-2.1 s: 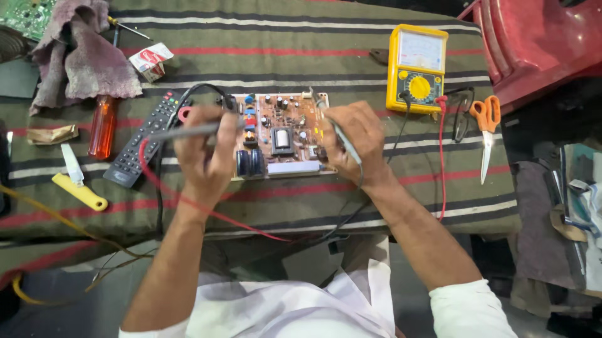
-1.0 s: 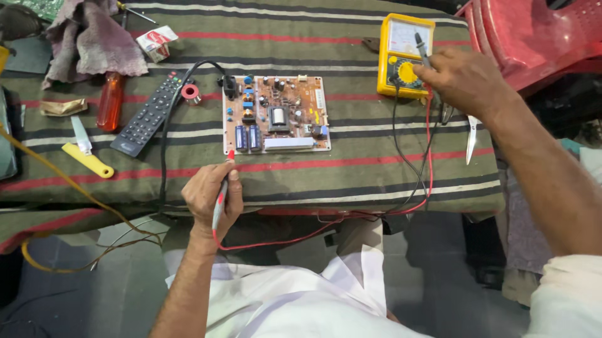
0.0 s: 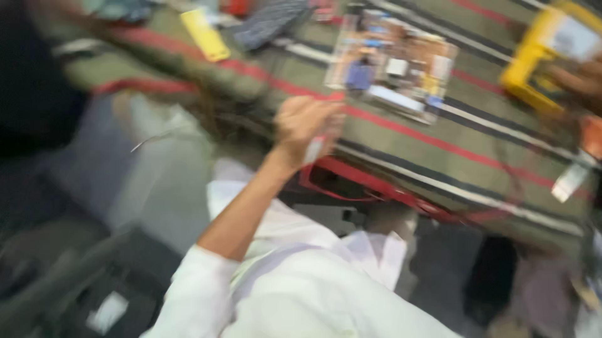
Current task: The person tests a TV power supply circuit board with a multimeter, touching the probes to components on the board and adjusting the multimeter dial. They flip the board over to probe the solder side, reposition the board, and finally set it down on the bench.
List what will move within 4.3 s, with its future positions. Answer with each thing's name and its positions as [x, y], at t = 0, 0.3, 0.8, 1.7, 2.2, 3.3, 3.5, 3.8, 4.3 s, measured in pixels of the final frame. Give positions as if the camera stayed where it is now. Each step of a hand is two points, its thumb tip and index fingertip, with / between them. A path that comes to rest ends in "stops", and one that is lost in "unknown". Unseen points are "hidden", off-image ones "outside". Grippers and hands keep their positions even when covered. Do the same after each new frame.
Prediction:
grey test probe with red lead: [318, 143] [313, 134] [306, 135] [303, 139] [307, 144] [303, 144] [306, 145] stops
grey test probe with black lead: [516, 74] [552, 55] [549, 60] [565, 79] [577, 86] [589, 90] [588, 87] [583, 86] [578, 83]
yellow multimeter dial: [555, 77] [528, 79] [520, 81] [524, 81] [533, 81] [539, 81] stops
left hand: [331, 121]/[337, 106] [327, 114]/[331, 107] [321, 117]/[323, 111] [318, 119]/[321, 112] [322, 121]/[325, 114] [319, 123]/[320, 116] [321, 124]/[322, 116] stops
right hand: [556, 103]/[543, 78] [561, 88]/[544, 75] [556, 90]/[545, 78] [540, 82]/[554, 81] [552, 80]/[567, 80] [556, 81]/[575, 85] [552, 80]/[572, 87] [553, 78]/[568, 88] [546, 77]/[565, 86]

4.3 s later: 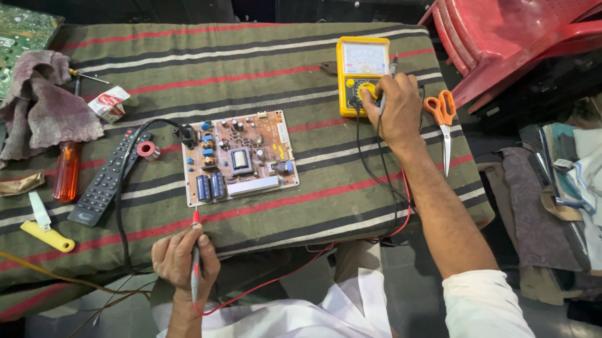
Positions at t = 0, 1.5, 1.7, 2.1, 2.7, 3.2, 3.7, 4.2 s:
grey test probe with red lead: [196, 259] [208, 240] [208, 235] [208, 225] [209, 214] [211, 207] [183, 231] [273, 213]
grey test probe with black lead: [387, 86] [393, 82] [395, 78] [400, 69] [404, 59] [405, 55] [381, 110] [290, 205]
yellow multimeter dial: [367, 92] [366, 81] [367, 75] [370, 64] [373, 52] [376, 47] [351, 32] [351, 32]
left hand: [202, 232]/[197, 227] [212, 216]/[208, 210] [212, 211]/[207, 204] [213, 203]/[207, 195] [215, 194]/[207, 185] [214, 188]/[204, 180] [205, 205]/[194, 200] [268, 235]/[253, 225]
right hand: [364, 92]/[380, 93] [377, 86]/[379, 80] [378, 82]/[381, 76] [382, 74]/[386, 68] [390, 67]/[392, 61] [393, 62]/[395, 56] [362, 103]/[359, 97] [277, 208]/[265, 203]

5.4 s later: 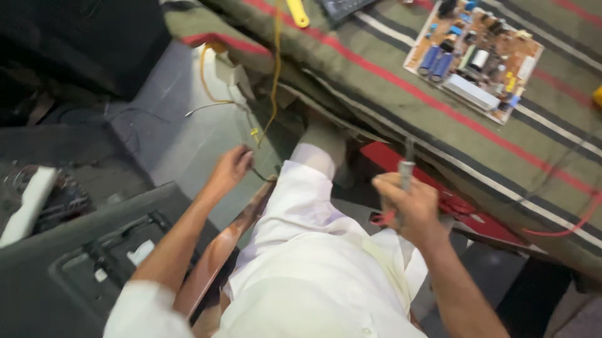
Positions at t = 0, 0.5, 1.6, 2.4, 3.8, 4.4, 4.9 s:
grey test probe with red lead: [389, 202] [349, 174] [445, 212] [440, 190] [455, 182] [442, 174] hidden
grey test probe with black lead: [405, 178] [344, 170] [448, 216] [433, 200] [462, 192] [447, 184] [448, 187]
black power cord: [262, 175] [277, 112] [304, 174] [312, 153] [309, 107] [313, 102] [314, 99]
left hand: [250, 154]/[252, 154] [322, 163]/[339, 165] [121, 163]/[129, 165] [228, 93]/[226, 82] [201, 59]/[210, 53] [205, 60]/[214, 65] [207, 69]/[206, 58]
right hand: [380, 199]/[376, 181] [332, 207]/[338, 192] [437, 221]/[432, 205] [405, 210]/[409, 189] [432, 193]/[437, 180] [420, 187]/[423, 175] [420, 189]/[424, 177]

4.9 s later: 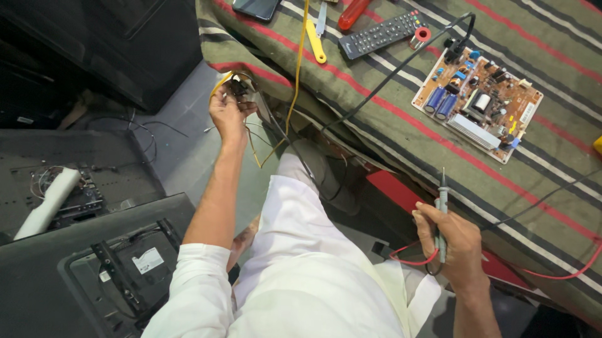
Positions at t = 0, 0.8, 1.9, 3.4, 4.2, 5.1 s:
grey test probe with red lead: hidden hidden [460, 230] [445, 108] [442, 106] [521, 41]
grey test probe with black lead: [442, 218] [441, 218] [498, 257] [552, 205] [539, 198] [540, 200]
black power cord: [325, 128] [324, 131] [355, 105] stops
left hand: [232, 94]/[232, 85] [244, 94]/[238, 92] [331, 170]/[332, 154] [472, 107]/[476, 97] [471, 103]/[475, 92] [540, 62]/[532, 64]
right hand: [416, 217]/[420, 206] [415, 217]/[418, 205] [470, 243]/[480, 237] [538, 187]/[540, 178] [519, 180]/[528, 170] [522, 179]/[531, 172]

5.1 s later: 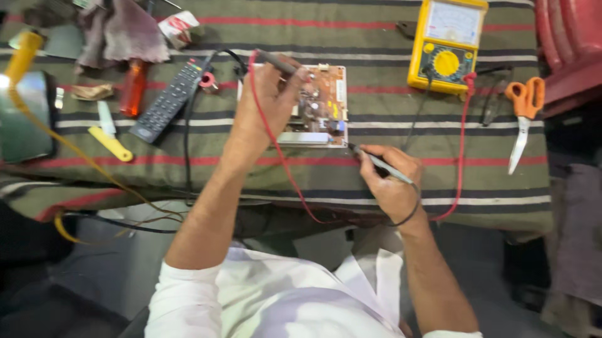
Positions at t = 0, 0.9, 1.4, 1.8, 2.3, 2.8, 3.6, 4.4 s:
grey test probe with red lead: [280, 64] [296, 75] [299, 78] [300, 78] stops
left hand: [304, 72]/[303, 74] [313, 89]/[302, 90] [313, 91]/[302, 91] [313, 94]/[301, 95] [313, 95]/[301, 95] [313, 95]/[300, 96] [314, 96]/[305, 95] [316, 95]/[306, 97]

